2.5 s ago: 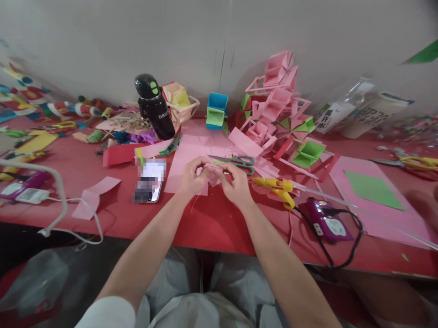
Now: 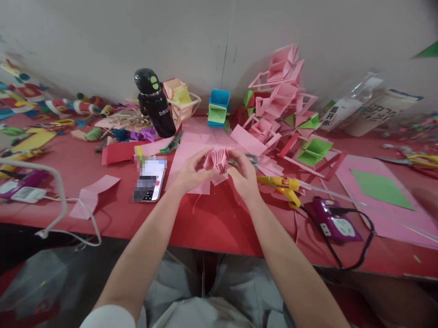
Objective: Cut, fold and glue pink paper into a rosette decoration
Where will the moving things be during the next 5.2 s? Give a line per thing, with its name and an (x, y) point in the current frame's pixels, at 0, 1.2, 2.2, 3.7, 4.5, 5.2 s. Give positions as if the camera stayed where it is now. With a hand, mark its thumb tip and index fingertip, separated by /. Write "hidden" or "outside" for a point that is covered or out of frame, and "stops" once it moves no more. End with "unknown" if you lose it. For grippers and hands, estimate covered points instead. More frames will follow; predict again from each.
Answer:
pink folded paper rosette: (218, 159) (214, 158) (212, 161) (213, 159) (214, 148) (217, 143)
left hand: (220, 172)/(218, 149) (200, 155)/(204, 148) (198, 159)/(196, 151) (198, 158)/(196, 151) (200, 159)/(195, 152) (204, 158)/(197, 157)
right hand: (226, 165)/(226, 152) (227, 160)/(234, 164) (224, 164)/(225, 167) (225, 162)/(227, 165) stops

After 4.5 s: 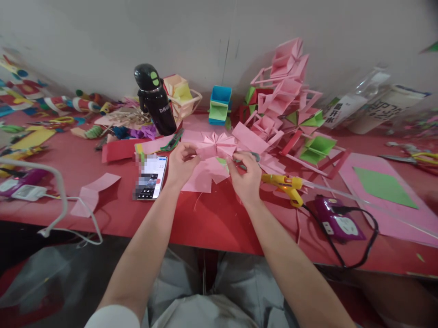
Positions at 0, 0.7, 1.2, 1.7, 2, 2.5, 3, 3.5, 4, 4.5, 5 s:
pink folded paper rosette: (216, 146) (219, 140) (222, 139) (225, 138) (225, 139) (215, 143) (209, 165) (208, 165) (210, 164) stops
left hand: (201, 157)/(197, 150) (206, 156)/(198, 155) (200, 153)/(196, 147) (204, 152)/(201, 142) (202, 153)/(200, 144) (193, 157)/(196, 149) (200, 154)/(197, 157) (198, 160)/(194, 156) (196, 163)/(195, 152) (196, 161)/(196, 151) (191, 162)/(199, 144)
right hand: (230, 159)/(230, 160) (233, 160)/(231, 162) (234, 159)/(236, 164) (234, 161)/(237, 166) (235, 161)/(238, 165) (234, 161)/(235, 159) (229, 166)/(229, 160) (226, 161)/(225, 161) (228, 165)/(227, 156) (226, 167)/(229, 153) (228, 170)/(226, 154)

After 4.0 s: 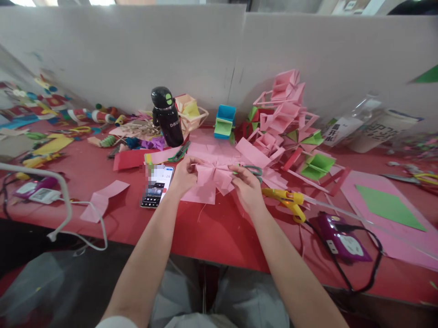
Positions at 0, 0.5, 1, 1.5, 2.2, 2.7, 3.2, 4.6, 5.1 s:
pink folded paper rosette: (214, 176) (216, 173) (214, 173) (214, 171) (213, 166) (216, 166) (218, 166) (219, 175) (222, 170)
left hand: (201, 175)/(201, 164) (202, 173)/(201, 163) (197, 174)/(205, 157) (207, 167)/(204, 160) (213, 175)/(203, 150) (217, 175)/(209, 154) (219, 178)/(208, 153) (203, 175)/(211, 158) (201, 171)/(207, 156)
right hand: (231, 178)/(231, 169) (229, 180)/(233, 167) (231, 182)/(230, 167) (233, 182)/(230, 166) (238, 171)/(232, 167) (239, 170)/(238, 166) (234, 174)/(235, 168) (236, 174)/(235, 166) (237, 172)/(238, 171)

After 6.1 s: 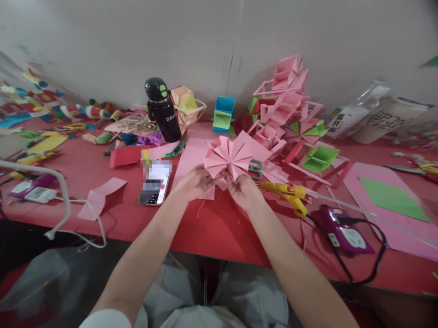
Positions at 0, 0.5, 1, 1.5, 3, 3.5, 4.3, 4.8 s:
pink folded paper rosette: (228, 159) (226, 150) (230, 151) (236, 153) (220, 166) (224, 168) (219, 167) (219, 165)
left hand: (214, 173)/(214, 166) (212, 166)/(209, 164) (217, 166)/(216, 170) (226, 175)/(228, 168) (199, 168)/(211, 158) (204, 165)/(213, 161) (206, 164)/(213, 162) (208, 171)/(215, 157)
right hand: (229, 177)/(241, 176) (228, 168)/(235, 167) (228, 171)/(235, 172) (227, 174)/(236, 174) (222, 181)/(234, 154) (226, 177)/(233, 152) (222, 174)/(222, 167) (228, 175)/(226, 170)

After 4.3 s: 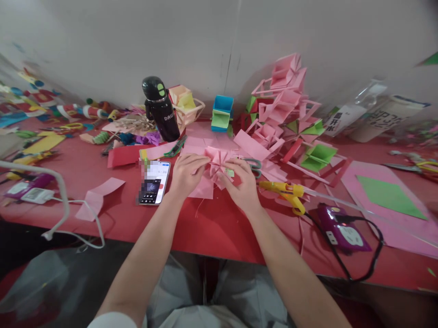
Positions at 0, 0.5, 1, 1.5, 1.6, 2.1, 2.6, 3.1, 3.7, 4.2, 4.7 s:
yellow hot glue gun: (287, 190) (287, 190) (287, 190) (289, 194) (276, 193) (237, 185) (235, 183) (234, 181) (239, 181) (250, 181) (266, 185)
left hand: (204, 163)/(211, 161) (206, 171)/(214, 157) (209, 174)/(216, 156) (217, 176)/(218, 153) (217, 176)/(218, 153) (217, 176)/(219, 152) (218, 177)/(220, 152) (217, 177)/(220, 150) (218, 177)/(220, 151) (223, 177)/(220, 151) (217, 172)/(219, 152)
right hand: (221, 173)/(221, 166) (226, 174)/(224, 169) (290, 213)/(299, 212) (274, 196)/(275, 193) (264, 196)/(265, 194) (236, 189)/(239, 193) (232, 185)/(236, 189) (231, 184)/(237, 188) (241, 183)/(244, 190) (248, 185)/(252, 190) unknown

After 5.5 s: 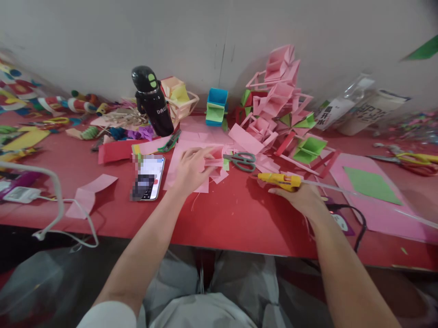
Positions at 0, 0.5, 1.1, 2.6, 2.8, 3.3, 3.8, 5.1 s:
left hand: (211, 164)/(215, 148) (212, 163)/(216, 152) (213, 160)/(217, 158) (215, 164)/(218, 165) (221, 167)/(218, 149) (221, 177)/(203, 140) stops
right hand: (269, 189)/(280, 185) (285, 213)/(288, 210) (224, 167)/(218, 163) (224, 165)/(220, 167) (227, 163)/(223, 166) (230, 161)/(231, 164) (230, 164)/(228, 170) (230, 164)/(226, 165)

